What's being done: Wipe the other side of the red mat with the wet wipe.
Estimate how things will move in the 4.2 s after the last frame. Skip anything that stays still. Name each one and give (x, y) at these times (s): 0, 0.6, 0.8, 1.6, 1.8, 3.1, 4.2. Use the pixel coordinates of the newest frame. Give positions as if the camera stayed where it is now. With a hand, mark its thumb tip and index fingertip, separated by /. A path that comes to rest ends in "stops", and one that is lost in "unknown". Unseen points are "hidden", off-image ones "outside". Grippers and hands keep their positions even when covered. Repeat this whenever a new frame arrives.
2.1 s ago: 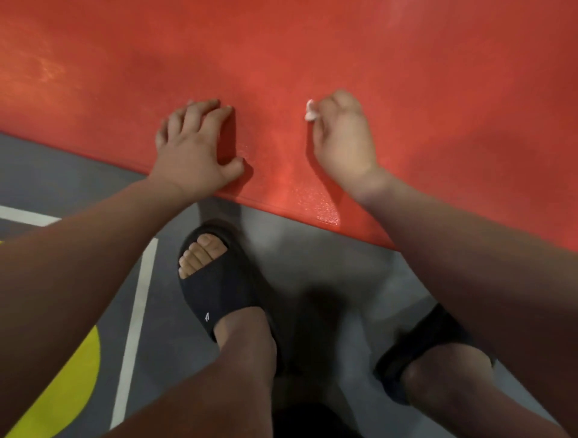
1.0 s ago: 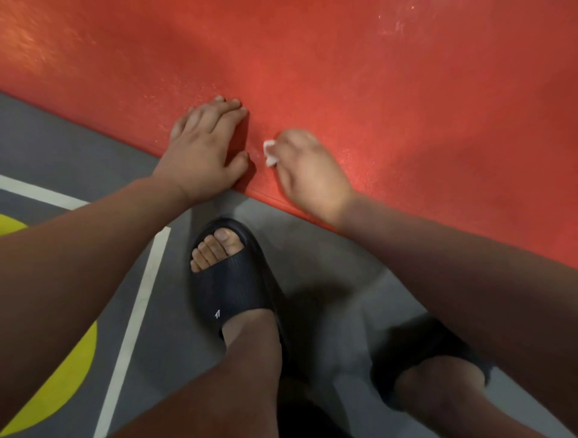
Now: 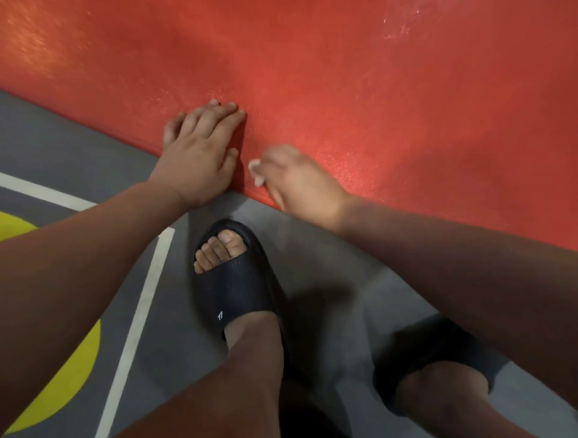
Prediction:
crumpled white wet wipe: (256, 172) (315, 215) (353, 222) (408, 148) (449, 72) outside (552, 34)
left hand: (234, 150)/(239, 110) (234, 152)/(240, 112) (252, 157)/(257, 119) (361, 75)/(356, 48) (372, 38)/(365, 12) (365, 27)/(355, 1) (365, 26)/outside
right hand: (262, 177)/(260, 178) (322, 219)/(313, 209) (361, 235)/(352, 220) (420, 145)/(414, 140) (462, 66)/(455, 66) (502, 1)/(492, 6) (555, 35)/(553, 48)

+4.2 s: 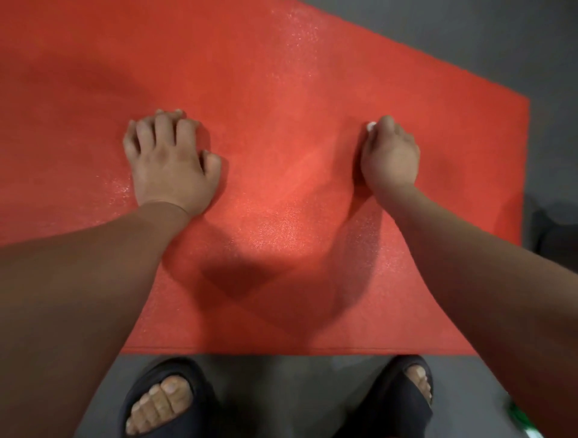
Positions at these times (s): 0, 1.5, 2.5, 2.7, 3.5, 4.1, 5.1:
crumpled white wet wipe: (371, 126) (240, 157) (224, 106) (243, 40) (291, 6) outside (183, 0)
left hand: (203, 151)/(186, 128) (172, 112)/(152, 79) stops
right hand: (372, 129)/(377, 135) (253, 158)/(245, 161) (232, 115)/(232, 112) (252, 50)/(254, 51) (298, 8)/(302, 14) outside (196, 5)/(197, 11)

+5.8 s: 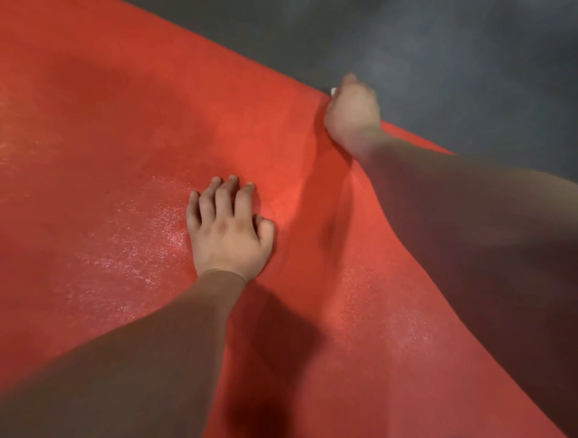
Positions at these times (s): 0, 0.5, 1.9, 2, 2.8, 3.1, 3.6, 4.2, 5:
crumpled white wet wipe: (334, 92) (318, 96) (308, 161) (297, 177) (360, 115) (303, 112) (318, 139) (310, 201) (335, 220)
left hand: (254, 216)/(243, 186) (255, 217)/(242, 186) (256, 216)/(241, 186) (256, 216)/(241, 186) (256, 216)/(243, 185) (256, 216)/(242, 186) (258, 216)/(244, 187) (218, 255)/(202, 220) (220, 255)/(202, 218)
right hand: (344, 93)/(348, 88) (332, 96)/(331, 95) (316, 174)/(313, 172) (307, 184)/(305, 183) (368, 121)/(366, 124) (315, 122)/(308, 123) (329, 156)/(322, 152) (322, 214)/(318, 215) (349, 229)/(346, 229)

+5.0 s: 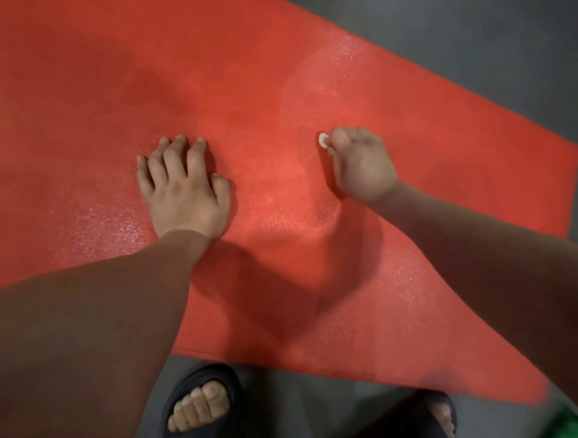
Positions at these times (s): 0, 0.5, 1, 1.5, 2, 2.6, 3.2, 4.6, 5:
crumpled white wet wipe: (323, 140) (315, 190) (278, 176) (249, 161) (248, 179) (292, 57) (321, 33) (272, 39) (281, 52)
right hand: (336, 149)/(334, 148) (325, 199)/(318, 195) (288, 186)/(286, 181) (259, 171)/(256, 166) (259, 185)/(254, 181) (306, 65)/(299, 62) (334, 40)/(329, 35) (287, 54)/(276, 50) (294, 47)/(294, 52)

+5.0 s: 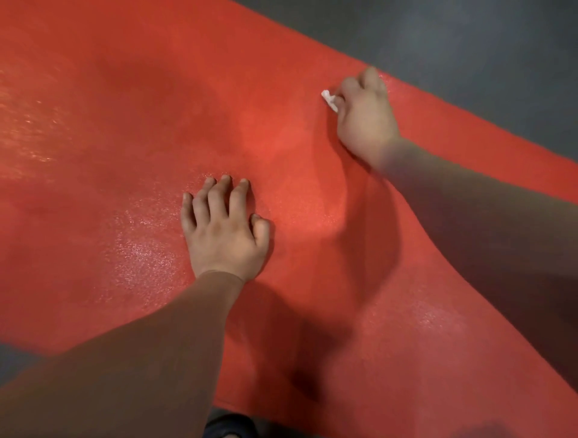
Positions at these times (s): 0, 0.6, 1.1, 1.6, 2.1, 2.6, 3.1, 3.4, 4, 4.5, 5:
crumpled white wet wipe: (330, 100) (360, 66) (319, 114) (315, 113) (272, 179) (271, 218) (293, 185) (288, 232) (312, 173) (293, 181) (269, 175)
left hand: (253, 215)/(237, 182) (254, 216)/(237, 182) (254, 216)/(237, 183) (254, 216)/(237, 183) (253, 216)/(236, 183) (250, 219)/(237, 184) (250, 220)/(240, 187) (244, 228)/(238, 192) (215, 286)/(200, 224) (212, 294)/(197, 228) (204, 296)/(183, 234)
right hand: (343, 97)/(342, 100) (364, 61)/(364, 69) (330, 117)/(320, 114) (322, 116)/(319, 116) (286, 179)/(271, 176) (283, 221)/(270, 218) (306, 193)/(295, 186) (301, 241)/(291, 230) (321, 177)/(319, 174) (300, 186)/(297, 179) (277, 182)/(274, 177)

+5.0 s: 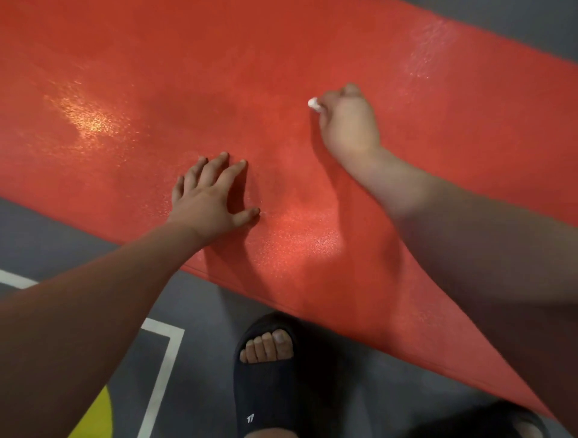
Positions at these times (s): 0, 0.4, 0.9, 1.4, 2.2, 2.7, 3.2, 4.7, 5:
crumpled white wet wipe: (314, 105) (270, 159) (273, 139) (280, 167) (306, 180) (327, 201) (320, 229) (250, 302) (283, 207)
left hand: (258, 211)/(242, 159) (256, 214)/(241, 159) (253, 215)/(229, 158) (253, 214)/(228, 157) (247, 249)/(242, 198) (249, 271)/(242, 220) (258, 274)/(244, 222) (202, 265)/(190, 228) (198, 262)/(189, 228)
right hand: (322, 108)/(319, 108) (279, 162)/(273, 157) (282, 145)/(279, 140) (289, 171)/(280, 169) (319, 191)/(309, 185) (340, 215)/(330, 204) (333, 247)/(324, 232) (260, 316)/(247, 305) (294, 217)/(294, 209)

